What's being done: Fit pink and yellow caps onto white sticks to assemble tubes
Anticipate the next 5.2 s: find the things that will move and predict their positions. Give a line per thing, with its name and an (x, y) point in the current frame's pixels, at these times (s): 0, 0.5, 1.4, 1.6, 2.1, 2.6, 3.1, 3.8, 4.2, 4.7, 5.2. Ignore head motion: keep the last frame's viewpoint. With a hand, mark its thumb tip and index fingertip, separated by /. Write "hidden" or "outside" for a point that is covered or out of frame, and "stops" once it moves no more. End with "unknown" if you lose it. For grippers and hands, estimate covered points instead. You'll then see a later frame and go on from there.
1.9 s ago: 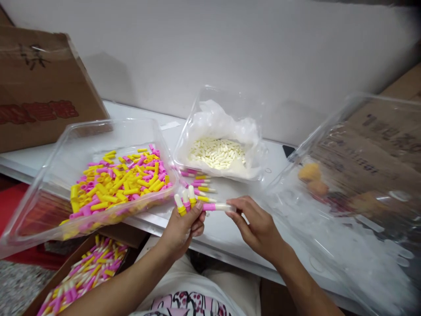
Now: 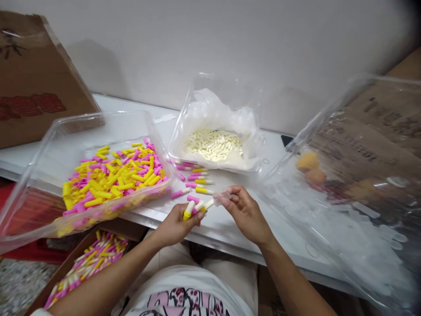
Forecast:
bunch of pink and yellow tubes: (195, 208) (191, 210) (186, 212) (191, 217) (187, 198) (190, 197) (189, 203) (187, 204) (190, 209) (196, 218) (197, 217)
left hand: (205, 214)/(198, 225) (205, 219)/(195, 228) (181, 214)/(184, 214) (179, 217)/(190, 213) (200, 204)/(191, 211) (193, 201)/(193, 199) (201, 210)/(192, 217) (198, 208)/(188, 219) (195, 212)/(196, 217) (186, 220)/(204, 201) (182, 217)/(194, 208)
right hand: (223, 199)/(225, 194) (218, 215)/(215, 211) (276, 196)/(279, 194) (278, 190)/(277, 185) (234, 198)/(233, 197) (223, 202)/(223, 199) (218, 203)/(216, 197) (227, 193)/(221, 190) (212, 211)/(204, 201) (202, 219)/(196, 217) (203, 216)/(198, 212)

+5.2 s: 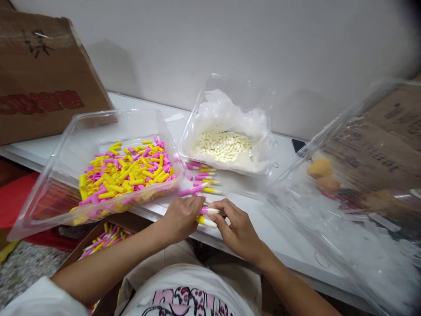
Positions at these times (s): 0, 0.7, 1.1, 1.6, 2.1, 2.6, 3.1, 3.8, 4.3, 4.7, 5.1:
bunch of pink and yellow tubes: (206, 216) (203, 216) (198, 209) (199, 207) (202, 209) (200, 210) (185, 194) (192, 207) (191, 210) (188, 209) (206, 215)
left hand: (190, 215)/(202, 207) (195, 214)/(200, 208) (191, 207)/(193, 207) (212, 200)/(209, 210) (215, 205)/(209, 214) (213, 204)/(209, 215) (192, 191)/(191, 197) (202, 196)/(203, 202) (202, 197)/(203, 200) (204, 204)/(202, 210) (212, 220)/(209, 228)
right hand: (213, 215)/(207, 211) (212, 204)/(208, 209) (222, 201)/(218, 208) (223, 218)/(221, 210) (220, 207)/(219, 228) (214, 209)/(213, 229) (213, 209)/(213, 214) (301, 207)/(304, 205) (301, 207)/(301, 203) (298, 205)/(296, 200) (252, 206)/(249, 204)

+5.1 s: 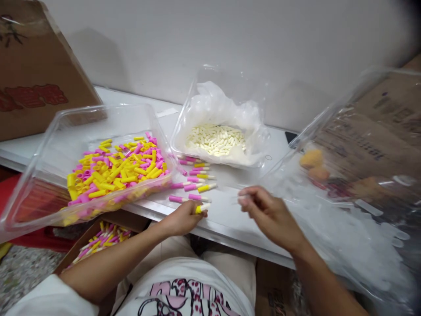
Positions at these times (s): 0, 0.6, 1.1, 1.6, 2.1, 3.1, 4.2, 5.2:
bunch of pink and yellow tubes: (201, 209) (202, 210) (203, 218) (194, 209) (204, 184) (211, 190) hidden hidden
left hand: (207, 214)/(204, 221) (210, 220)/(206, 219) (196, 219)/(193, 221) (193, 218)/(193, 192) (197, 201)/(193, 183) (193, 192)/(192, 183) (37, 289)/(20, 300) (194, 156)/(191, 152)
right hand: (245, 198)/(242, 196) (217, 210)/(214, 206) (209, 211)/(217, 232) (204, 215)/(199, 211) (208, 194)/(204, 178) (201, 195)/(200, 197) (98, 272)/(104, 252) (191, 178)/(196, 159)

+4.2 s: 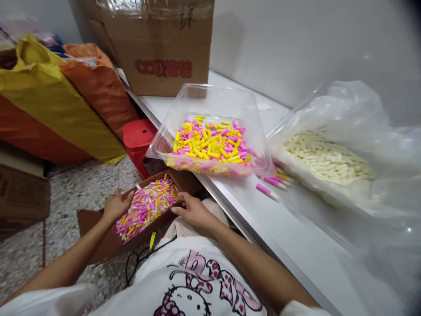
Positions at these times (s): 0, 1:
left hand: (135, 191)/(126, 191) (277, 162)/(274, 156)
right hand: (172, 208)/(175, 196) (263, 183)/(278, 166)

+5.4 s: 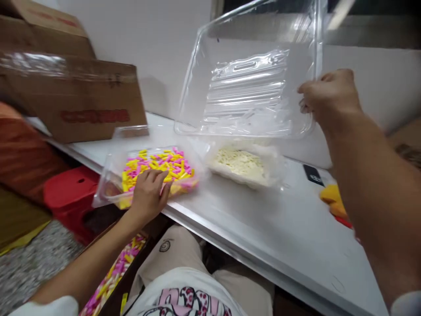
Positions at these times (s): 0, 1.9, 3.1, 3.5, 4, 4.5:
large clear plastic tray: hidden (155, 65) (166, 41) (214, 31) (301, 8) hidden
clear tray of pink and yellow caps: (153, 169) (155, 159) stops
left hand: (170, 184)/(169, 175) (147, 137)/(139, 141) (151, 116)/(150, 118) (190, 104)/(187, 101) (299, 112)/(275, 109) (274, 136)/(267, 143)

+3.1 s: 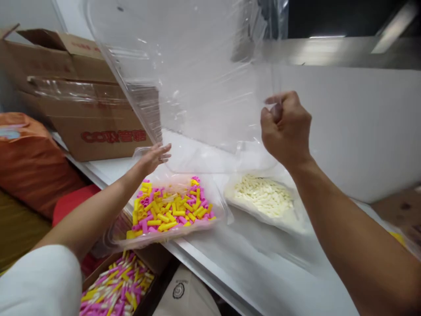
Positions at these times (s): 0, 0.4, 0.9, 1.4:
large clear plastic tray: (197, 75) (256, 65) outside hidden
left hand: (171, 145)/(169, 144) (219, 140)/(213, 133) (414, 191)/(340, 161) (334, 191)/(316, 192)
right hand: (264, 110)/(260, 103) outside outside unknown

